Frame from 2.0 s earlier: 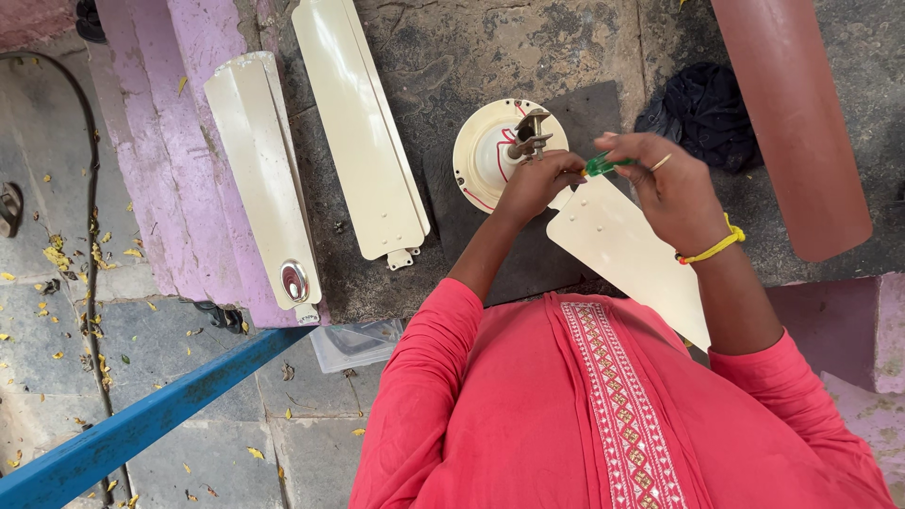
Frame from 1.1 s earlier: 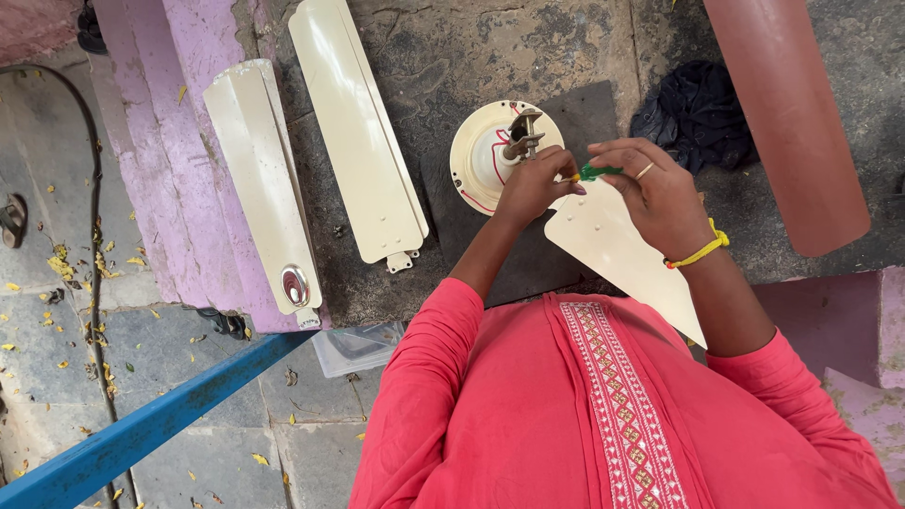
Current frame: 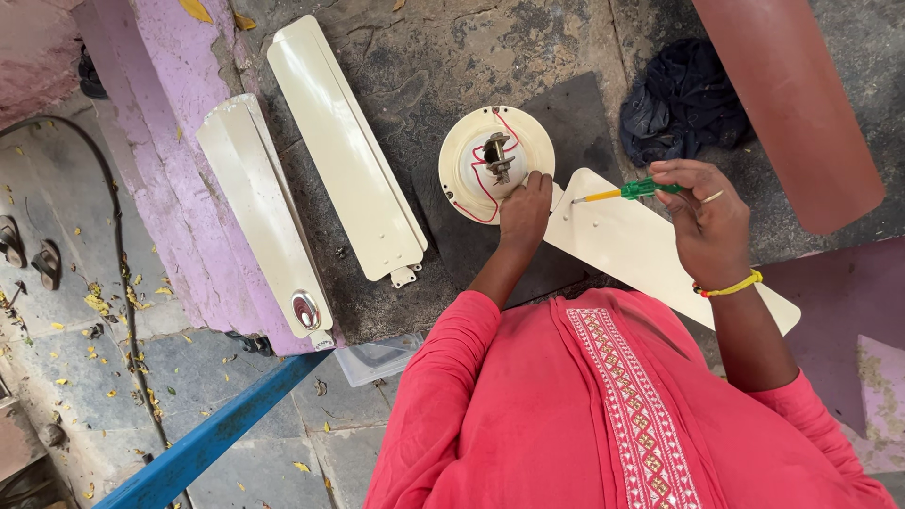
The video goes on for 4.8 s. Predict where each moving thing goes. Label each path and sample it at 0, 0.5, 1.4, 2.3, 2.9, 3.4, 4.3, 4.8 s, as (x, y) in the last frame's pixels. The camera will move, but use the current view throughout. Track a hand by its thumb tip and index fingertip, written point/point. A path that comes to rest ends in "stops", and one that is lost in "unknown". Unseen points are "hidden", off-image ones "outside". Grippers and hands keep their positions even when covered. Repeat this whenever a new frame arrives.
green and yellow screwdriver: (628, 191) (601, 202) (545, 254) (545, 226) (537, 223) (539, 214) (542, 210) (544, 209)
small metal screw: hidden (527, 226) hidden (462, 258) stops
left hand: (534, 200)/(539, 189) (531, 227)/(529, 224) (502, 230)/(496, 223) (526, 210)/(524, 203) (533, 212)/(529, 203) (534, 208)/(536, 195) stops
right hand: (661, 192)/(661, 179) (639, 206)/(641, 193) (580, 258)/(579, 248) (566, 237)/(577, 227) (560, 237)/(553, 231) (553, 230)/(554, 220) (565, 221)/(560, 220) (561, 222)/(556, 201)

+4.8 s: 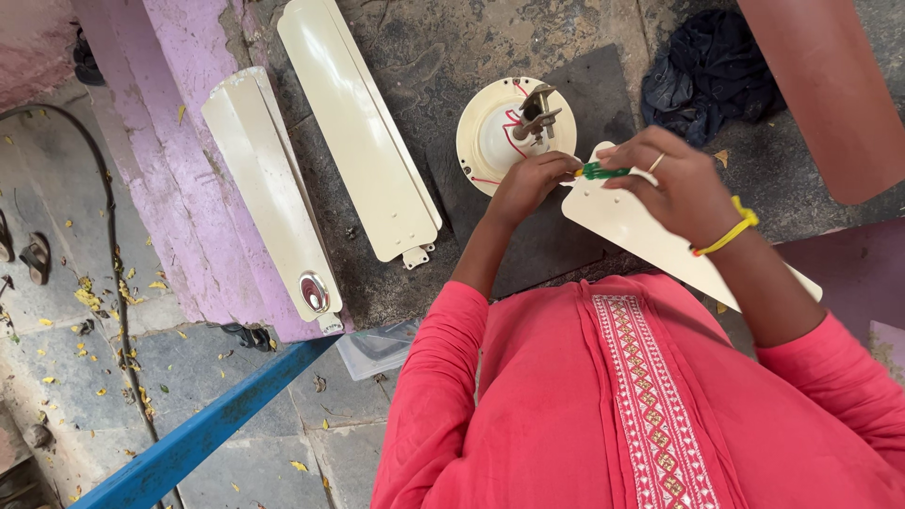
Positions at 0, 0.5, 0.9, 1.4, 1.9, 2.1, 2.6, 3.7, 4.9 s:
green and yellow screwdriver: (593, 171) (589, 170) (598, 173) (590, 170) (605, 173) (607, 168) (627, 157) (613, 163) (616, 167)
left hand: (569, 181)/(578, 168) (578, 174)/(576, 163) (576, 182)/(581, 169) (581, 182)/(593, 165) (587, 178)/(589, 164) (591, 179)/(585, 169) (602, 170)/(595, 160) (601, 164)/(604, 159) (604, 163)/(599, 147)
right hand: (609, 185)/(606, 161) (599, 165)/(596, 170) (605, 141)/(598, 168) (597, 133)/(599, 136) (633, 122)/(629, 129) (619, 132)/(613, 138) (652, 122)/(639, 131) (588, 176)/(598, 155) (634, 168)/(612, 152)

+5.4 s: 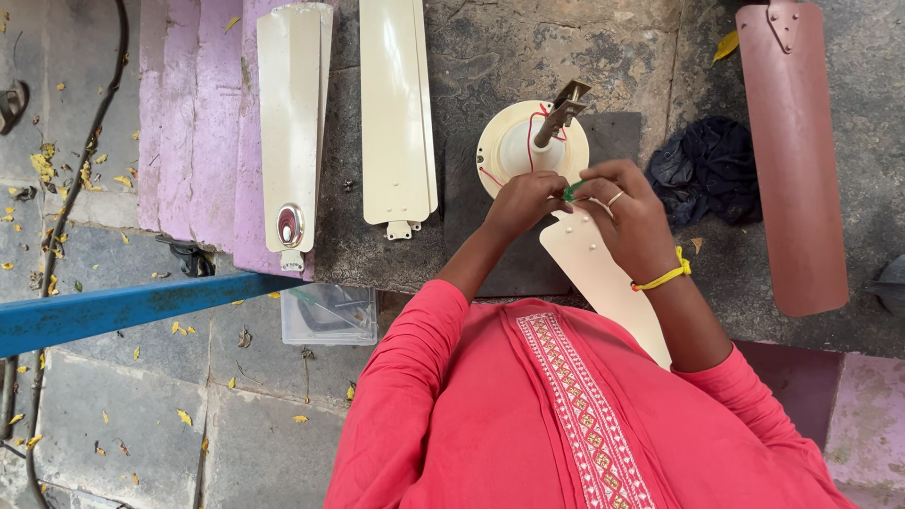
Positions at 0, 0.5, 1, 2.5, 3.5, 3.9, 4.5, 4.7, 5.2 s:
green and yellow screwdriver: (570, 192) (578, 192) (570, 191) (599, 257) (554, 281) (540, 285) (516, 264) stops
cream fan blade: (622, 300) (622, 300) (622, 300) (622, 300) (622, 300) (622, 300) (672, 323) (682, 341) (594, 351)
left hand: (567, 209)/(561, 195) (568, 204)/(568, 193) (573, 208)/(567, 191) (543, 225)/(540, 215) (493, 249)/(501, 236) (515, 272)/(526, 263) (525, 271)/(523, 259) (540, 275)/(543, 252) (553, 364)/(544, 366)
right hand: (582, 204)/(581, 193) (589, 195)/(580, 179) (592, 193)/(575, 177) (627, 264)/(634, 253) (581, 307)/(594, 294) (564, 314)/(575, 296) (612, 284)/(632, 278) (629, 298)/(634, 289) (622, 321)/(633, 320)

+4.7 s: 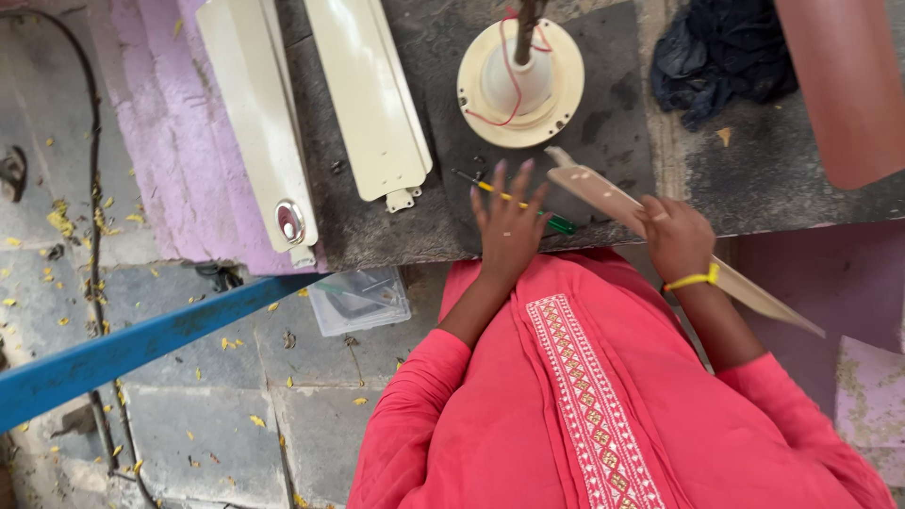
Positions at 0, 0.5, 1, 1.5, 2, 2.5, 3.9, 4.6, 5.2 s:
cream fan blade: (676, 245) (582, 271) (535, 303) (546, 326) (523, 348) (577, 289) (638, 223) stops
left hand: (540, 213)/(536, 188) (557, 300)/(548, 305) (540, 335)/(536, 327) (501, 256)/(517, 242) (474, 247)/(478, 231) (503, 211)/(506, 186) (482, 175)/(479, 163) (494, 185)/(492, 174) (512, 194)/(508, 187)
right hand: (641, 214)/(643, 202) (631, 239)/(643, 235) (597, 290)/(603, 290) (526, 319)/(542, 279) (500, 326)/(532, 258) (538, 276)/(561, 220) (575, 245)/(582, 184) (576, 241)/(583, 188) (561, 223)/(568, 188)

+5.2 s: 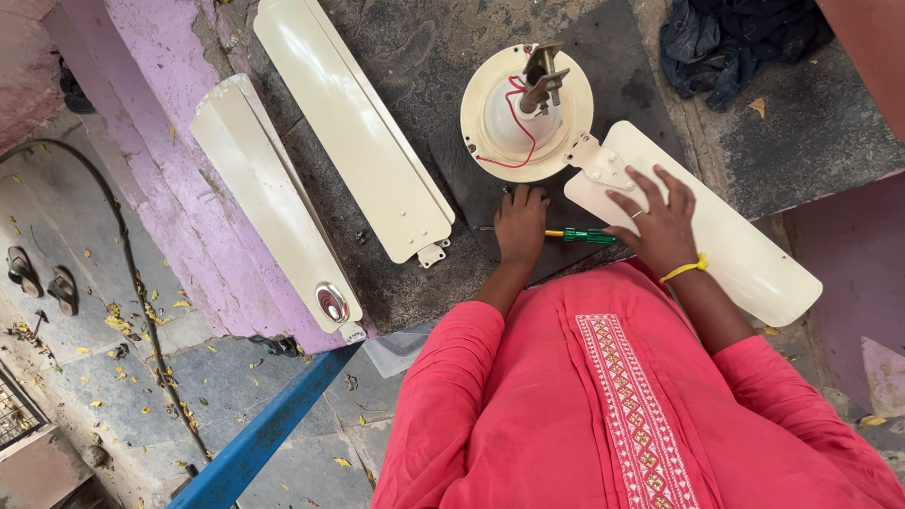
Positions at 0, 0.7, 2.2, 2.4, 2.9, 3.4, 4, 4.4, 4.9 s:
small metal screw: hidden hidden (554, 203) (563, 201) (571, 200) (571, 197) (594, 147) hidden hidden
left hand: (547, 203)/(541, 196) (520, 214)/(515, 208) (550, 209)/(553, 202) (554, 210)/(555, 202) (563, 206)/(566, 199) (564, 201)/(563, 197) (573, 192)/(586, 161) (565, 185)/(575, 150) (573, 183)/(573, 155)
right hand: (607, 231)/(609, 195) (574, 238)/(564, 218) (562, 207)/(562, 204) (570, 203)/(571, 199) (579, 202)/(578, 199) (580, 202)/(576, 196) (602, 150)/(604, 147) (588, 132)/(587, 125) (580, 144)/(573, 127)

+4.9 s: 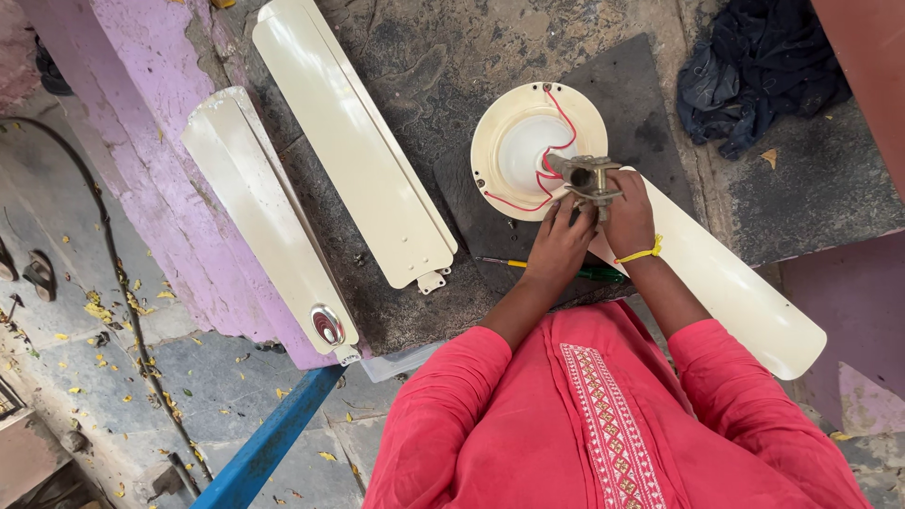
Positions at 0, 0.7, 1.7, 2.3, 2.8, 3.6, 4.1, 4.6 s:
left hand: (591, 232)/(593, 204) (579, 235)/(591, 207) (576, 231)/(585, 203) (579, 230)/(585, 209) (579, 230)/(589, 203) (579, 233)/(594, 202) (568, 231)/(587, 203) (569, 221)/(580, 202)

